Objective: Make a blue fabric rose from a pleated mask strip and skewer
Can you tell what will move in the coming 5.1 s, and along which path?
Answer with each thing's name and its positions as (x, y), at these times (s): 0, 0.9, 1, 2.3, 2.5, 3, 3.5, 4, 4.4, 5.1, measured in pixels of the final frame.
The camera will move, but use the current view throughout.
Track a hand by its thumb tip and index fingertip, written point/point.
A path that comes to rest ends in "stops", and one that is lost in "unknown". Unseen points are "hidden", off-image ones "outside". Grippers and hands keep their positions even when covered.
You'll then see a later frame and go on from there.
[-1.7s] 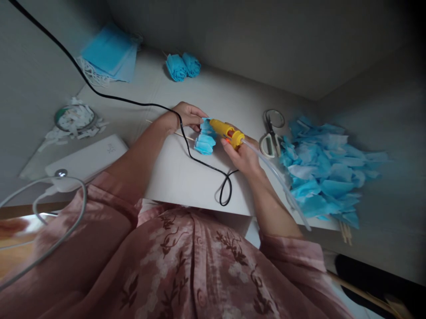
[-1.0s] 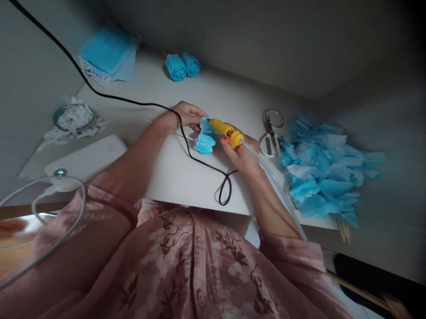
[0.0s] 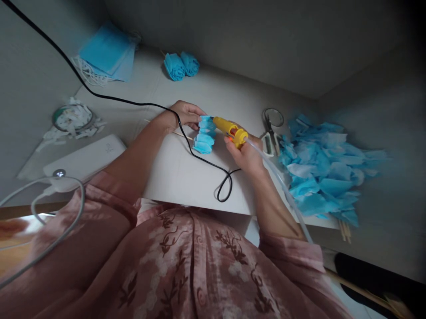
yellow hot glue gun: (231, 130) (235, 129) (241, 125) (226, 130) (228, 130) (230, 129) (239, 126) (248, 120) (247, 121) (252, 118)
right hand: (224, 137)/(226, 124) (228, 136)/(229, 126) (235, 133)/(231, 128) (219, 138)/(221, 122) (219, 138)/(222, 123) (223, 137)/(225, 123) (231, 131)/(230, 134) (247, 122)/(235, 130) (242, 124)/(234, 135) (244, 125)/(240, 117)

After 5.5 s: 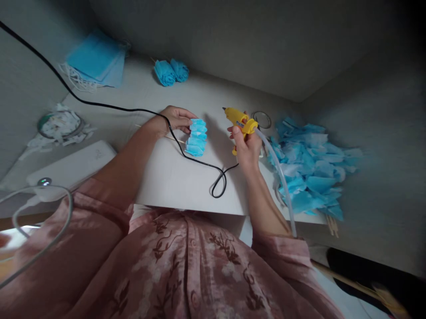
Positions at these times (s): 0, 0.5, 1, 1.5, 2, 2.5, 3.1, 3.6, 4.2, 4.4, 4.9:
yellow hot glue gun: (235, 124) (227, 128) (221, 130) (220, 131) (224, 130) (230, 128) (222, 133) (220, 133) (223, 133) (228, 131) (228, 131)

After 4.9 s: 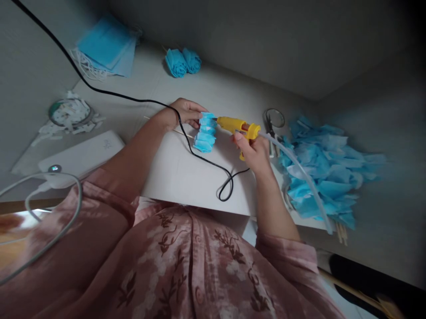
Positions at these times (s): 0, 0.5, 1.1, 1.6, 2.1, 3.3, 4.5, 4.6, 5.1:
yellow hot glue gun: (240, 128) (236, 128) (234, 129) (239, 131) (232, 134) (232, 133) (234, 132) stops
left hand: (206, 117)/(208, 113) (205, 118)/(209, 115) (207, 118)/(209, 115) (204, 118)/(209, 114) (205, 118)/(209, 114) (206, 126)/(211, 119) stops
right hand: (236, 133)/(230, 142) (232, 133)/(229, 146) (228, 135)/(226, 138) (236, 135)/(232, 148) (228, 138)/(227, 150) (228, 137)/(226, 145) (231, 136)/(227, 148) (231, 136)/(227, 148) (231, 132)/(228, 147)

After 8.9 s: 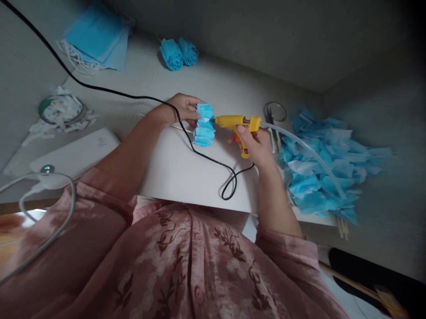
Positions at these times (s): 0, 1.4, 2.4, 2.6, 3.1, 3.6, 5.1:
yellow hot glue gun: (240, 123) (238, 124) (236, 124) (237, 123) (238, 123) (240, 122) (229, 125)
right hand: (237, 125)/(232, 136) (236, 127)/(230, 138) (234, 126)/(227, 141) (235, 125)/(228, 141) (236, 125)/(231, 139) (238, 124)/(230, 136) (226, 128)/(223, 143)

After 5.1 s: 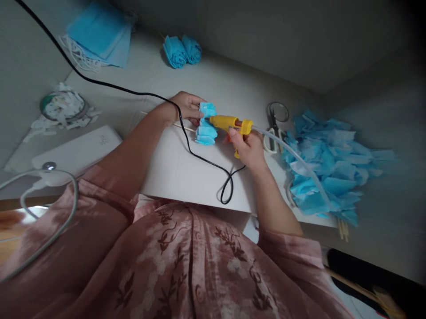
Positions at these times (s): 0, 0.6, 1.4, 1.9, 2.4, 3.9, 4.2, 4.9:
yellow hot glue gun: (232, 124) (238, 123) (241, 123) (248, 118) (233, 121) (241, 119) (238, 121) (237, 120)
left hand: (203, 118)/(211, 109) (202, 118)/(209, 110) (202, 118)/(209, 109) (203, 118)/(210, 110) (205, 118)/(209, 113) (213, 119)/(208, 113) stops
right hand: (229, 127)/(225, 143) (236, 126)/(230, 142) (237, 126)/(233, 142) (245, 123)/(234, 134) (230, 127)/(222, 135) (238, 124)/(231, 134) (236, 125)/(228, 135) (232, 127)/(226, 137)

